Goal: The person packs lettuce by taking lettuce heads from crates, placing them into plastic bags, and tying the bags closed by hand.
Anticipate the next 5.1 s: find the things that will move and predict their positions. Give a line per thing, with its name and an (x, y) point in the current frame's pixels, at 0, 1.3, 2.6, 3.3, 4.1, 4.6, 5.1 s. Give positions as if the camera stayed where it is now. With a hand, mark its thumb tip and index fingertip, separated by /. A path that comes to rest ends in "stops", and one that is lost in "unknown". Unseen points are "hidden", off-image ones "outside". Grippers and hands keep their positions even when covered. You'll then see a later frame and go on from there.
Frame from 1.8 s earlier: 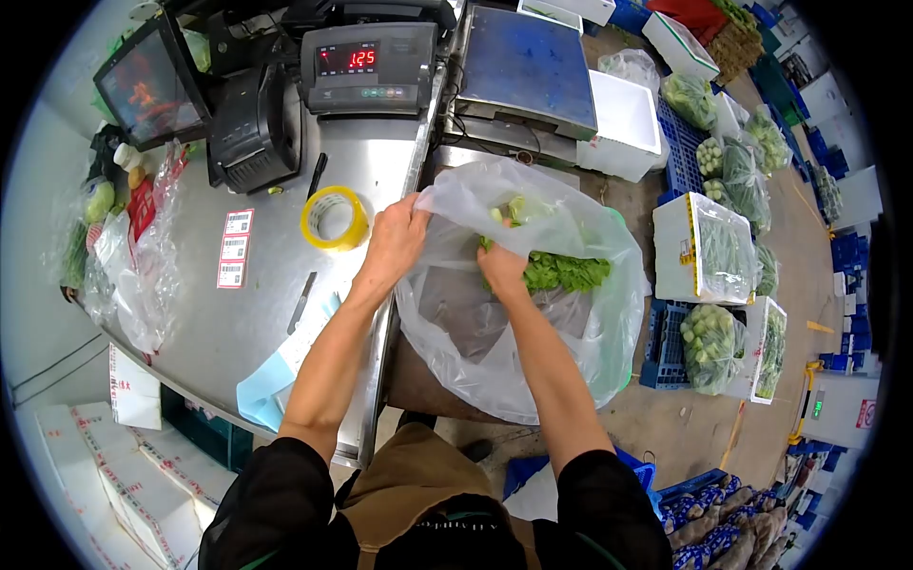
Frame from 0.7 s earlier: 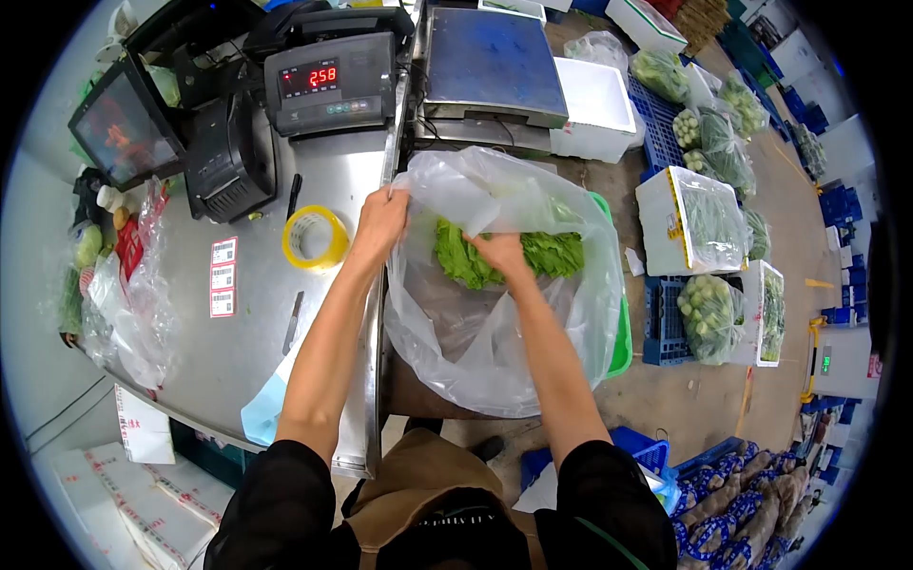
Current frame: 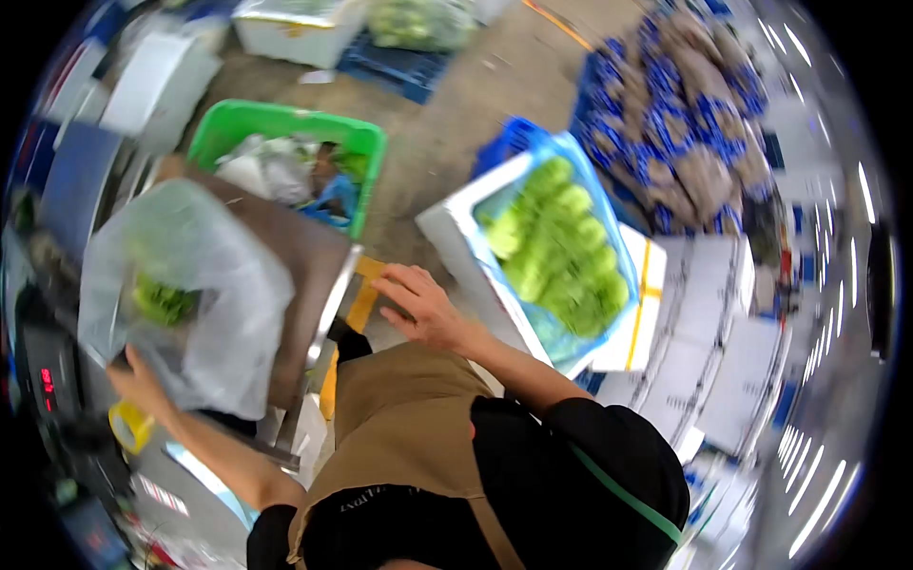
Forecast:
large clear plastic bag: (185, 292) (194, 353) (198, 354) (227, 304) (220, 298) (220, 298) (216, 320)
green lettuce head: hidden (555, 258) (247, 289) stops
green lettuce head: (511, 231) (511, 231) hidden hidden (502, 221) (528, 233) (202, 292)
left hand: (126, 344)/(110, 354) (260, 329)/(223, 332) (311, 399)/(310, 364) (326, 364)/(312, 327) (313, 372)/(276, 357) (196, 389)/(203, 367) (366, 334)/(334, 286)
right hand: (390, 314)/(378, 284) (569, 263)/(556, 228) (303, 317)/(301, 334) (241, 224)/(206, 206) (512, 208)/(496, 225) (544, 222)/(524, 227) (261, 280)/(245, 269)

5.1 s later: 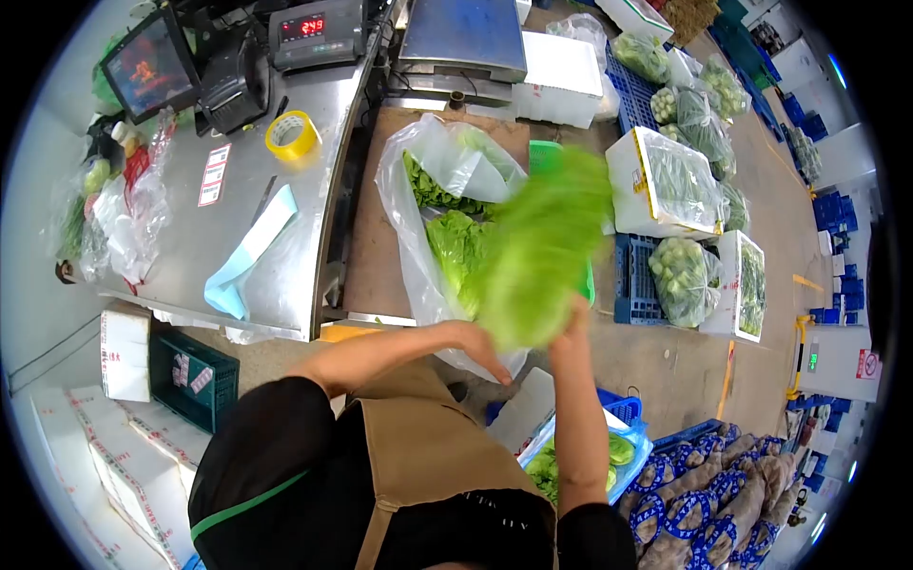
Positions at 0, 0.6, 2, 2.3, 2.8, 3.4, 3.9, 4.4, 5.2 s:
large clear plastic bag: (449, 235) (470, 245) (493, 249) (491, 258) (463, 251) (458, 238) (458, 238) (461, 237) (434, 241)
green lettuce head: (539, 249) (499, 266) (470, 261) stops
green lettuce head: hidden hidden (532, 496) (532, 496) (532, 496) (530, 492) (529, 490) (561, 510) (424, 229)
left hand: (505, 381)/(516, 339) (520, 315)/(516, 304) (481, 281)/(485, 280) (501, 291)/(511, 283) (442, 311)/(426, 310) (420, 273)/(403, 248) (402, 275)/(382, 252) (401, 266)/(405, 252) (369, 336)/(365, 275)
right hand: (547, 293)/(542, 273) (529, 289)/(548, 270) (589, 322)/(598, 315) (544, 474)/(558, 468) (502, 509)/(515, 484) (535, 496)/(534, 499) (507, 507)/(512, 481) (554, 525)/(584, 505) (416, 282)/(408, 270)

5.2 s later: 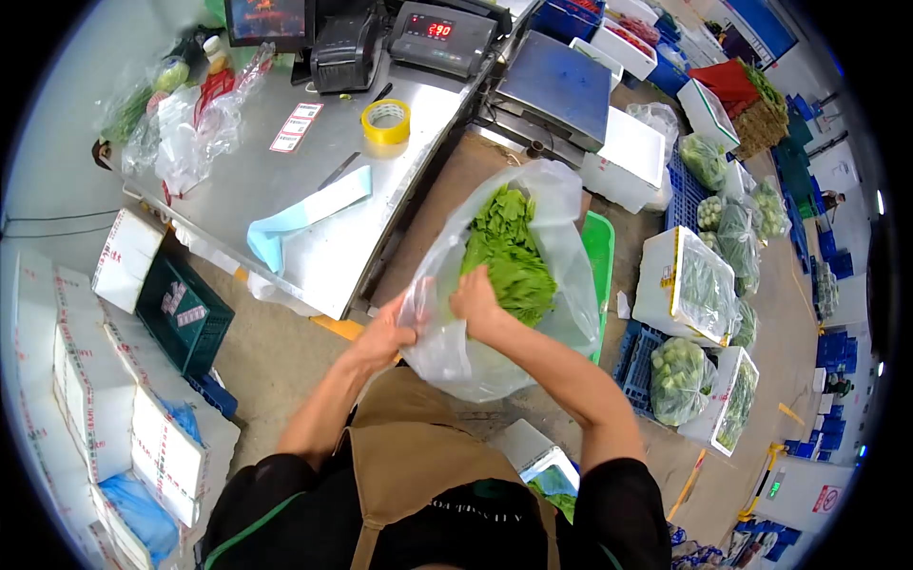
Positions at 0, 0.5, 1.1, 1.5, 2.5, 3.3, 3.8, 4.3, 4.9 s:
large clear plastic bag: (499, 278) (477, 260) (484, 246) (514, 245) (509, 224) stops
green lettuce head: (499, 264) (462, 254) (459, 225) (459, 225) hidden hidden hidden hidden hidden
green lettuce head: (546, 530) (546, 530) (546, 530) (546, 530) (546, 530) (546, 530) (551, 526) (527, 517) (689, 418)
green lettuce head: (520, 548) (520, 548) (520, 548) (520, 548) (520, 548) (520, 548) (525, 542) (521, 551) (699, 471)
left hand: (415, 344)/(430, 286) (388, 303)/(399, 260) (403, 266)/(422, 224) (398, 211)/(421, 176) (615, 353)/(626, 333) (572, 514)/(576, 510) (568, 548)/(575, 535) (525, 526)/(555, 518) (729, 428)/(727, 360)
right hand: (467, 309)/(460, 295) (403, 265)/(394, 256) (465, 193)/(458, 196) (603, 203)/(616, 200) (536, 529)/(546, 539) (560, 552)/(548, 561) (540, 554)/(532, 563) (512, 549)/(538, 564) (712, 474)/(730, 448)

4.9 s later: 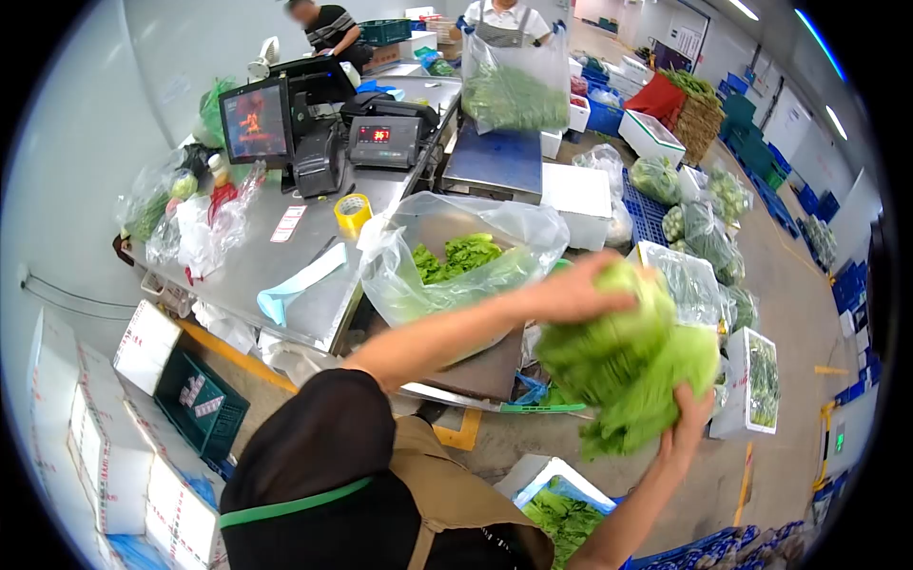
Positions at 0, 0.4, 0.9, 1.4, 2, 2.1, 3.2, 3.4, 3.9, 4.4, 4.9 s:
large clear plastic bag: (459, 268) (459, 268) (459, 268) (459, 268) (460, 259) (460, 249) (482, 285) stops
green lettuce head: (606, 331) (432, 242) (458, 274) (454, 264) (454, 250) (454, 238) hidden hidden hidden hidden hidden
green lettuce head: (659, 388) (489, 259) (497, 279) (472, 261) (466, 273) (466, 273) hidden hidden hidden hidden hidden
green lettuce head: outside outside outside outside outside outside outside outside outside outside (511, 251)
green lettuce head: outside outside outside outside outside outside outside outside outside outside (581, 317)
left hand: (628, 306)/(615, 269) (433, 177)/(445, 207) (487, 224)/(474, 242) (481, 213)/(474, 221) (485, 222)/(473, 214) (490, 241)/(479, 225) (522, 273)/(520, 264) (588, 468)/(594, 461) outside outside (545, 201)/(542, 194)
right hand: (676, 386)/(693, 361) (504, 235)/(493, 239) (512, 256)/(504, 264) (485, 245)/(492, 253) (501, 240)/(520, 234) (514, 220)/(533, 215) (560, 528)/(575, 540) outside outside outside (624, 322)/(634, 294)

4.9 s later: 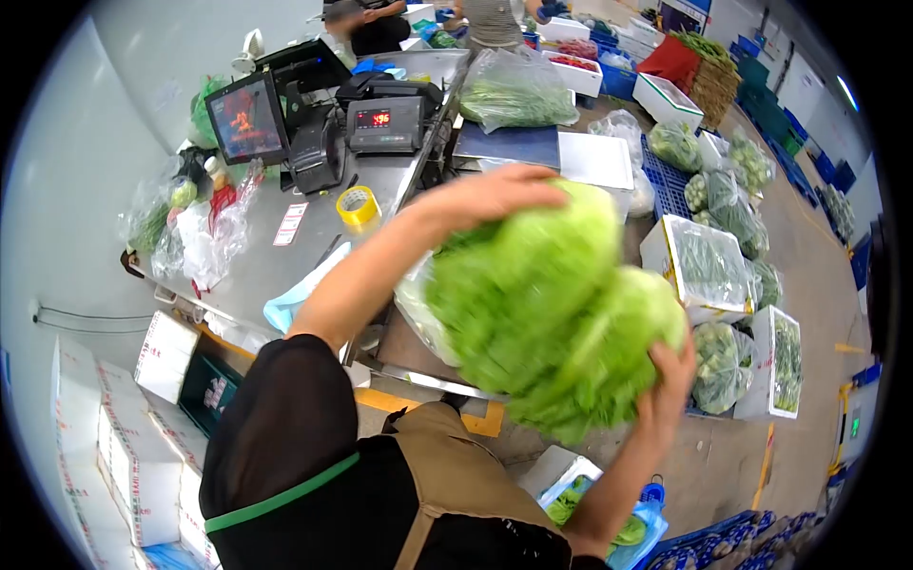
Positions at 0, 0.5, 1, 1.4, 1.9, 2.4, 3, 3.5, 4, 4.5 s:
large clear plastic bag: (425, 302) (425, 302) (425, 302) (471, 183) (467, 136) (477, 249) (464, 232) (473, 254) (480, 262) (480, 262)
green lettuce head: (521, 278) (439, 221) (447, 244) (444, 230) (444, 230) (444, 230) (444, 230) hidden hidden hidden
green lettuce head: (606, 349) (487, 236) (498, 213) (495, 202) (501, 188) (451, 159) (451, 159) hidden hidden hidden
left hand: (562, 202)/(557, 187) (456, 204)/(463, 220) (459, 234)/(457, 232) (524, 177)/(511, 169) (529, 110)/(541, 112) (427, 247)/(417, 243) (368, 262)/(366, 257) (396, 249)/(410, 247) (571, 510)/(584, 511) outside
right hand: (655, 344)/(666, 306) (526, 240)/(511, 234) (544, 211)/(545, 210) (518, 211)/(532, 212) (489, 236)/(511, 217) (454, 248)/(460, 218) (445, 274)/(446, 250) (447, 284)/(453, 262) outside outside

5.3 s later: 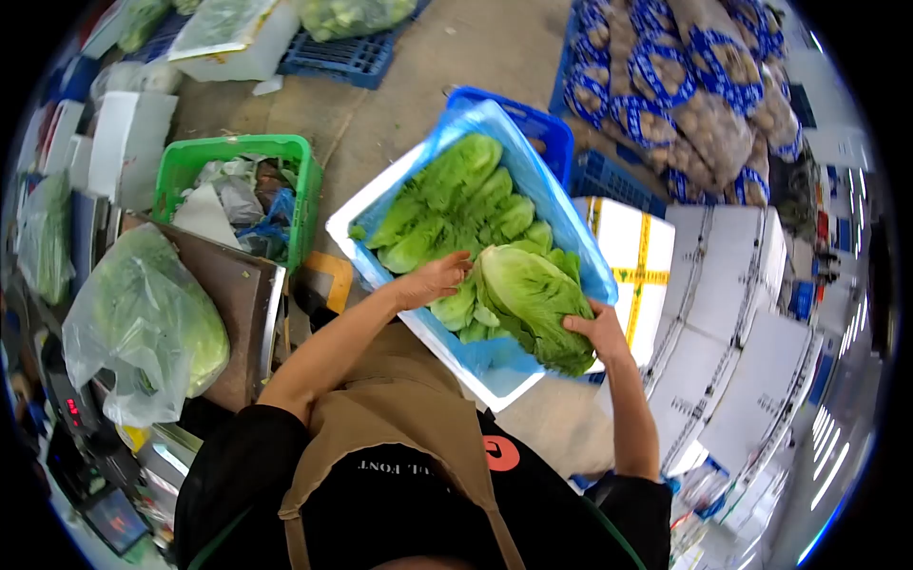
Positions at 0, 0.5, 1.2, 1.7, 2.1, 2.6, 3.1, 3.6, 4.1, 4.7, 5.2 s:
large clear plastic bag: (143, 325) (143, 325) (160, 346) (159, 357) (148, 357) (159, 339) (145, 343) (124, 360) (117, 365) (148, 332) (148, 332)
green lettuce head: (532, 302) (339, 250) (35, 369) (94, 396) (159, 351) (151, 366) stops
left hand: (462, 272)/(468, 256) (230, 241)/(276, 202) (149, 401)/(155, 392) (176, 417)/(176, 408) (181, 421)/(175, 402) (177, 435)/(164, 406) (164, 435)/(166, 424) (156, 462)/(155, 446) (142, 402)/(150, 403) (182, 362)/(168, 366) (134, 369)/(121, 361)
right hand: (561, 322)/(563, 301) (351, 277)/(359, 212) unknown

